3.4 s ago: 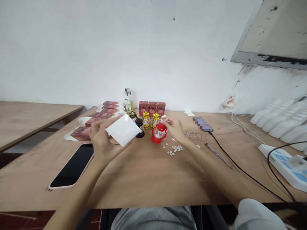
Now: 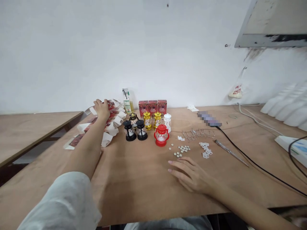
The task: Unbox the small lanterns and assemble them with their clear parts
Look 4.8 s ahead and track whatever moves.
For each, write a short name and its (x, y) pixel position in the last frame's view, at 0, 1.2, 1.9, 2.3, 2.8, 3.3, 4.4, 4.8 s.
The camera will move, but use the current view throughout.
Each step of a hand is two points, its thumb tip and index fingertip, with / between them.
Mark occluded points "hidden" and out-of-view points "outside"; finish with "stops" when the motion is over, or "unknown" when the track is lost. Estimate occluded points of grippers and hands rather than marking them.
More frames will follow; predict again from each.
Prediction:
small red lantern: (162, 135) (159, 147) (155, 144) (164, 155) (156, 144) (157, 146) (156, 150) (158, 155)
thin wire lantern handle: hidden (158, 141) (163, 146) (172, 143) (182, 123) hidden hidden hidden
left hand: (112, 105)/(112, 101) (163, 155)/(159, 144) (155, 149)/(152, 141) (166, 166)/(160, 147) (160, 151)/(149, 140) (159, 153)/(148, 143) (161, 153)/(157, 142) (156, 155)/(163, 145)
right hand: (181, 175)/(170, 173) (160, 156)/(158, 150) (165, 150)/(169, 152) (171, 137)/(174, 146) (184, 117)/(181, 121) unknown

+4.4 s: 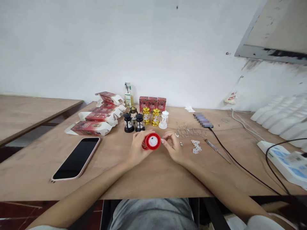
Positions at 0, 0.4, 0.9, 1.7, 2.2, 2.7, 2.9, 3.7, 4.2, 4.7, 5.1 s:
left hand: (156, 144)/(154, 134) (151, 146)/(158, 137) (150, 146)/(156, 136) (148, 144)/(153, 135) (147, 145)/(154, 137) (148, 145)/(155, 138) (149, 147)/(157, 139) (149, 143)/(155, 134) stops
right hand: (163, 140)/(163, 139) (160, 145)/(159, 146) (164, 140)/(163, 142) (160, 141)/(159, 133) (156, 149)/(156, 138) (156, 151)/(155, 139) (160, 145)/(158, 139) (158, 144)/(159, 137) (158, 147)/(157, 140) stops

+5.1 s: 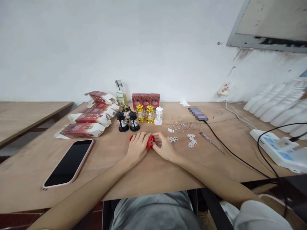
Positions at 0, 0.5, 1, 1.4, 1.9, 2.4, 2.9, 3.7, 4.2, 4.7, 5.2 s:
small red lantern: (144, 141) (145, 141) (139, 136) (139, 126) (145, 120) (143, 123) stops
red printed cardboard box: (155, 100) (155, 100) (155, 100) (155, 100) (155, 100) (155, 100) (155, 100) (163, 100) (160, 125) (151, 135) (147, 133)
left hand: (146, 142)/(150, 134) (147, 141)/(150, 135) (146, 138)/(150, 133) (146, 135)/(152, 132) (147, 131)/(156, 128) (144, 139)/(156, 136) (143, 140)/(141, 145) (144, 141)/(142, 147) (147, 137)/(137, 121) (146, 141)/(141, 130) (142, 134)/(140, 130)
right hand: (153, 144)/(151, 137) (155, 143)/(152, 137) (148, 162)/(149, 143) (149, 157)/(152, 135) (164, 135)/(166, 125) (196, 124)/(200, 119) (176, 110)/(177, 101) (165, 86)/(168, 85) unknown

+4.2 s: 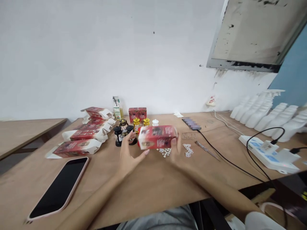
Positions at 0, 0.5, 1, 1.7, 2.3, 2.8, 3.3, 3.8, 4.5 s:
red printed cardboard box: (157, 137) (150, 147) (146, 146) (147, 147) (148, 146) (128, 137) (106, 147) (123, 158) (130, 160)
small red lantern: hidden hidden hidden hidden hidden (161, 129) (155, 136) stops
left hand: (146, 149)/(135, 134) (145, 153)/(139, 143) (140, 147)/(138, 144) (145, 156)/(136, 145) (146, 155)/(136, 143) (126, 148)/(106, 131) (120, 154)/(103, 137) (141, 170)/(143, 152) (141, 166)/(147, 153)

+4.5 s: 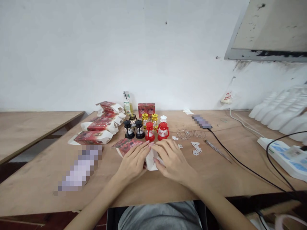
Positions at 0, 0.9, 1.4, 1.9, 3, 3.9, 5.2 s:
red printed cardboard box: (137, 152) (142, 160) (96, 101) (106, 108) (108, 105) stops
small red lantern: (163, 132) (163, 132) (163, 132) (163, 132) (163, 131) (155, 142) (140, 137)
thin wire lantern handle: hidden hidden hidden hidden hidden (172, 130) (186, 130)
left hand: (148, 159)/(154, 147) (139, 167)/(145, 154) (108, 104)/(93, 94) (115, 113)/(118, 107) (155, 146)/(150, 128) (154, 147)/(151, 139) (151, 141)/(142, 130)
right hand: (156, 158)/(149, 148) (176, 167)/(164, 162) (176, 149)/(167, 145) (179, 142)/(173, 139) (162, 141)/(162, 134) (175, 129)/(172, 133) (184, 124)/(184, 122)

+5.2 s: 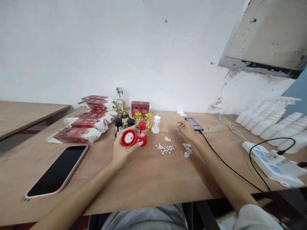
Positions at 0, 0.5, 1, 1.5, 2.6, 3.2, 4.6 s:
small red lantern: (130, 137) (142, 149) (145, 153) (145, 153) (145, 153) (146, 155) (145, 151)
left hand: (142, 141)/(134, 130) (145, 150)/(146, 141) (144, 152)/(149, 144) (143, 152)/(148, 144) (144, 155)/(148, 145) (147, 157)/(148, 148) (147, 154)/(147, 144)
right hand: (176, 125)/(177, 123) (149, 152)/(151, 150) (148, 154)/(150, 151) (143, 164)/(148, 150) (144, 163)/(148, 150) (144, 166)/(150, 154) (144, 164)/(150, 156)

